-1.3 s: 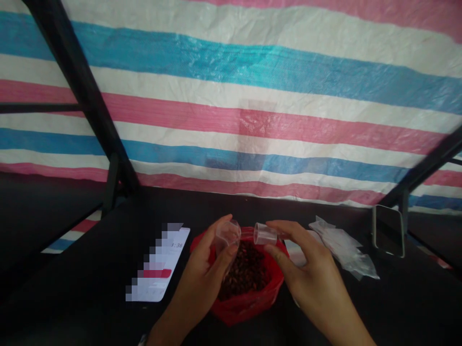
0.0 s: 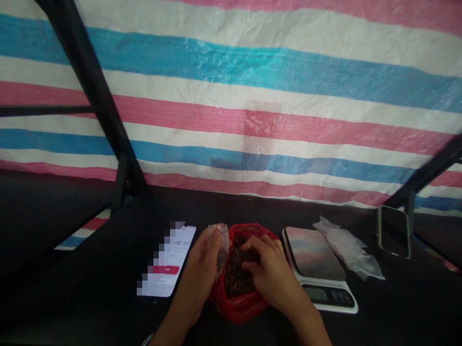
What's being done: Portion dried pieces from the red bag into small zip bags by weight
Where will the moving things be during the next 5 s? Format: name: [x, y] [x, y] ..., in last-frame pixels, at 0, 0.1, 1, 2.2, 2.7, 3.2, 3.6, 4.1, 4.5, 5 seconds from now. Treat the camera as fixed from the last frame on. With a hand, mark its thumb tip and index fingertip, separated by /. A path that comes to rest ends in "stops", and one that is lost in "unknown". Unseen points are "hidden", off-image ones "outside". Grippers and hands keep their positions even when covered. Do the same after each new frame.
small clear plastic scoop cup: [248, 257] [248, 257] [253, 239] [243, 259] [241, 265] [256, 241] [252, 241] [255, 242] [246, 262] [246, 262]
small clear zip bag: [219, 245] [219, 243] [240, 247] [211, 244] [206, 247] [231, 243] [238, 249] [232, 241] [224, 243] [225, 243]
left hand: [221, 225]/[227, 229] [222, 225]/[224, 225] [243, 254]/[245, 228] [208, 226]/[213, 228] [193, 236]/[200, 232] [237, 243]/[228, 218] [245, 253]/[243, 227] [235, 243]/[229, 222] [230, 241]/[222, 221] [235, 241]/[224, 222]
right hand: [251, 263]/[240, 253] [247, 262]/[239, 253] [268, 244]/[248, 241] [260, 265]/[242, 253] [245, 273]/[232, 260] [261, 247]/[254, 237] [268, 244]/[246, 238] [261, 249]/[251, 238] [324, 255]/[313, 235] [343, 289]/[325, 241]

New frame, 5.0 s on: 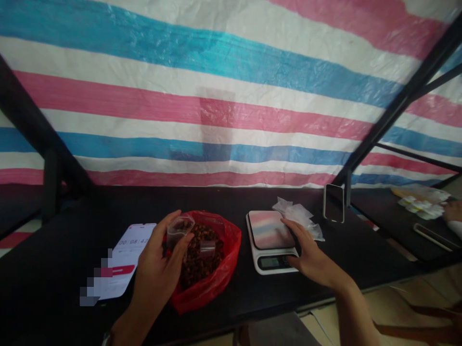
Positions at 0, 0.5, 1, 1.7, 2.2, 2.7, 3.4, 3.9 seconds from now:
small clear zip bag: [179, 234] [175, 234] [174, 233] [174, 231] [176, 230] [173, 231] [167, 234] [182, 233]
white digital kitchen scale: [273, 241] [270, 241] [266, 239] [260, 238] stops
left hand: [188, 231]/[179, 214] [184, 231]/[174, 214] [186, 228]/[174, 213] [187, 223]/[175, 207] [189, 222]/[176, 207] [186, 223]/[174, 208] [178, 226]/[167, 212] [184, 232]/[170, 211]
right hand: [291, 256]/[280, 220] [286, 255]/[277, 215] [281, 254]/[272, 217] [286, 254]/[276, 222] [284, 253]/[277, 220] [285, 255]/[274, 221] [284, 254]/[277, 220] [227, 237]/[215, 232]

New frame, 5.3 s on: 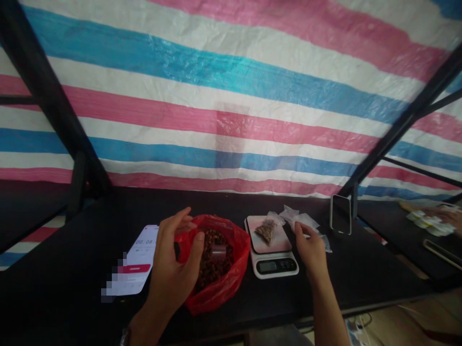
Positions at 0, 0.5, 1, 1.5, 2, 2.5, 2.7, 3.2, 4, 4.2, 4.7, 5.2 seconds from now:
small clear zip bag: [268, 230] [268, 230] [269, 231] [272, 219] [236, 242] [241, 242] [237, 242] [242, 242] [235, 245] [232, 245] [235, 244] [244, 243]
left hand: [198, 232]/[190, 210] [184, 233]/[172, 219] [178, 238]/[160, 225] [217, 239]/[214, 220] [232, 230]/[236, 232] [236, 233]/[241, 233] [233, 231]/[239, 231] [239, 230]/[244, 229] [233, 231]/[237, 233] [229, 229]/[233, 234] [234, 229]/[238, 231] [244, 228]/[245, 229]
right hand: [294, 224]/[291, 225] [295, 219]/[291, 220] [285, 218]/[286, 217] [277, 217]/[285, 206] [254, 229]/[260, 212] [254, 226]/[260, 212] [249, 227]/[256, 208] [252, 228]/[261, 211] [240, 228]/[251, 205] [236, 228]/[248, 205] [238, 230]/[250, 207] [249, 229]/[259, 208]

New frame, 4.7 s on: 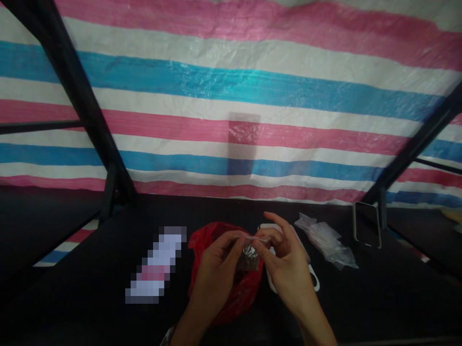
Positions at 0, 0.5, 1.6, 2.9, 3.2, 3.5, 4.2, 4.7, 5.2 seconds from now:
small clear plastic scoop cup: [234, 262] [234, 262] [234, 262] [234, 262] [234, 262] [234, 262] [234, 252] [235, 248] [231, 248]
small clear zip bag: [249, 253] [258, 252] [252, 239] [256, 218] stops
small clear zip bag: hidden hidden hidden [306, 224] [298, 209] [253, 240] [222, 242] [200, 268] [203, 255]
left hand: [247, 238]/[251, 239] [258, 237]/[259, 237] [238, 233]/[247, 231] [212, 237]/[223, 240] [226, 238]/[233, 234] [236, 231]/[232, 224] [225, 242]/[224, 224] [212, 256]/[210, 265] [214, 237]/[216, 246]
right hand: [252, 238]/[264, 215] [263, 238]/[273, 215] [256, 217]/[267, 201] [307, 227]/[305, 223] [300, 210]/[296, 213] [266, 234]/[260, 238] [233, 230]/[231, 238] [241, 254]/[231, 246] [233, 253]/[221, 245]

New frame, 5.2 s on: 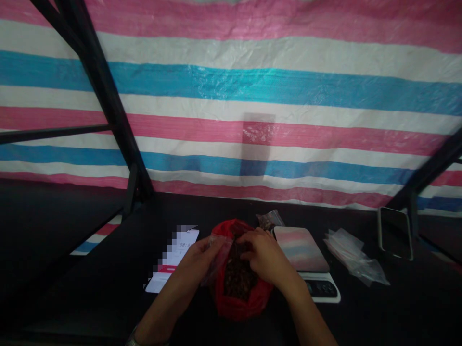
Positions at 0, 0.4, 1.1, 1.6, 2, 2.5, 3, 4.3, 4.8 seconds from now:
small clear plastic scoop cup: [245, 249] [242, 236] [239, 234] [244, 258] [241, 257] [243, 237] [236, 237] [233, 250] [231, 254]
small clear zip bag: [218, 255] [211, 238] [224, 240] [218, 257] [220, 252] [223, 245] [227, 242] hidden [200, 244]
left hand: [229, 236]/[231, 246] [223, 235]/[222, 224] [226, 242]/[227, 222] [228, 251]/[228, 264] unknown
right hand: [247, 254]/[235, 245] [244, 246]/[237, 234] [250, 236]/[230, 230] [255, 263]/[239, 256] [240, 267]/[230, 260] [247, 240]/[242, 233] [245, 238]/[226, 241] [237, 255]/[228, 247] [230, 260]/[223, 255]

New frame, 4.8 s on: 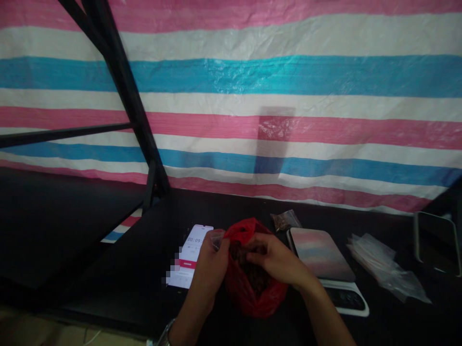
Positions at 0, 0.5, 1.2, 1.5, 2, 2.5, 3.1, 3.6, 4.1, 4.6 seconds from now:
small clear plastic scoop cup: [247, 254] [263, 237] [252, 240] [256, 229] [259, 260] [253, 257] [261, 237] [253, 240] [261, 230] hidden
small clear zip bag: [216, 241] [231, 239] [242, 246] [234, 239] [230, 264] [220, 254] [229, 243] [243, 246] [242, 239] [227, 233]
left hand: [228, 234]/[226, 232] [239, 237]/[232, 224] [248, 248]/[248, 230] [241, 240]/[239, 223] [243, 278]/[239, 261] [237, 257]/[228, 245] [235, 248]/[232, 226] [249, 250]/[249, 228] [247, 248]/[245, 224] [233, 237]/[216, 206]
right hand: [246, 260]/[239, 254] [265, 238]/[262, 233] [265, 243]/[247, 249] [264, 234]/[249, 227] [279, 271]/[254, 266] [264, 270]/[240, 260] [263, 245]/[256, 230] [266, 243]/[239, 241] [266, 237]/[255, 225] [251, 249]/[245, 242]

